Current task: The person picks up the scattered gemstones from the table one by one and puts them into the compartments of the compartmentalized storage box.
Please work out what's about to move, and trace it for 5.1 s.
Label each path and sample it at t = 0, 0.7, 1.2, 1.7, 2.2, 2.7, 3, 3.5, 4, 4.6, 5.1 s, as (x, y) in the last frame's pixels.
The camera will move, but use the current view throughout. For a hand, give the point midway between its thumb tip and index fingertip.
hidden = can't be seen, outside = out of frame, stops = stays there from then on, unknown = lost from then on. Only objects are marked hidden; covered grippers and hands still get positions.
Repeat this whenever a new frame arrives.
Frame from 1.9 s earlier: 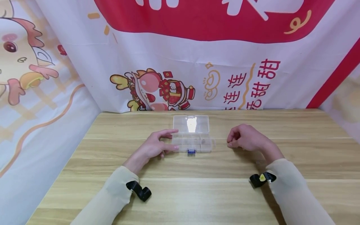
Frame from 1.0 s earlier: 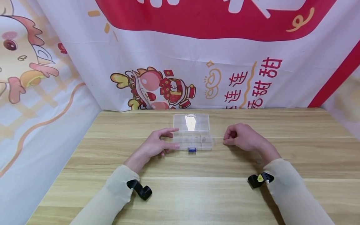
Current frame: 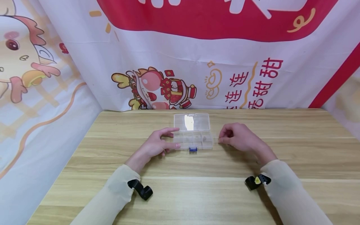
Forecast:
small pale gemstone: (219, 139) (213, 138) (212, 136) (205, 138) (201, 139) (199, 139) (196, 137) (186, 135) (180, 134) (179, 134) hidden
right hand: (217, 140) (211, 138) (210, 137) (204, 139) (200, 140) (197, 140) (194, 139) (184, 136) (178, 134) stops

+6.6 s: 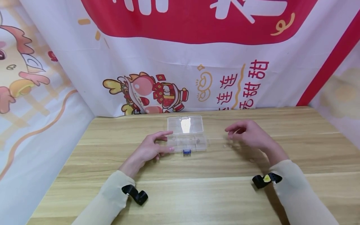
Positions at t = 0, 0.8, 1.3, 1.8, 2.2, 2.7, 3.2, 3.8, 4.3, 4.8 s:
small clear gemstone: (230, 146) (230, 146) (229, 145) (228, 144) (227, 143) (227, 142) (222, 132) (211, 131) (205, 133) (202, 135)
right hand: (224, 134) (226, 146) (225, 145) (225, 143) (224, 142) (224, 141) (220, 132) (209, 131) (203, 134) (200, 135)

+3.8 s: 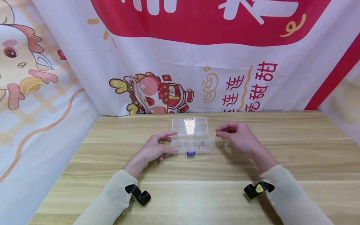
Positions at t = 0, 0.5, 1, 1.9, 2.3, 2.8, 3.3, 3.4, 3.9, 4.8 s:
small clear gemstone: (216, 133) (210, 135) (206, 137) (205, 138) (203, 140) (202, 144) stops
right hand: (214, 132) (208, 135) (205, 137) (203, 138) (202, 140) (202, 144) stops

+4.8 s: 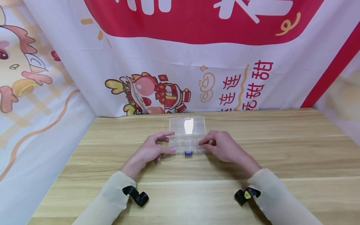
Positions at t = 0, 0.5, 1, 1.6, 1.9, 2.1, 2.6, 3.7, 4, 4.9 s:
small clear gemstone: hidden hidden hidden (226, 148) (226, 148) (225, 147) (224, 149) (212, 139) (210, 137) (201, 140)
right hand: (198, 145) (200, 141) (213, 136) (221, 144) (221, 146) (221, 146) (221, 148) (209, 140) (207, 138) (199, 141)

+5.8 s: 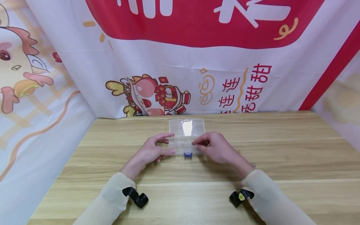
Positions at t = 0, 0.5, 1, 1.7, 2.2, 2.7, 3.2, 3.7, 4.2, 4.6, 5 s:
right hand: (192, 146) (192, 147) (191, 147) (191, 148) (191, 148) (191, 148) (191, 148) (195, 145) (206, 145) (215, 150) (223, 153)

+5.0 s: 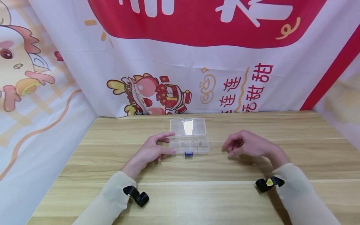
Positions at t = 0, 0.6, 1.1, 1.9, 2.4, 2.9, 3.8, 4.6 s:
small yellow gemstone: (240, 151) (240, 151) (240, 151) (241, 152) (233, 147) (231, 146) (223, 142) (214, 143)
right hand: (223, 152) (231, 150) (236, 151) (238, 152) (231, 148) (229, 147) (221, 143) (213, 143)

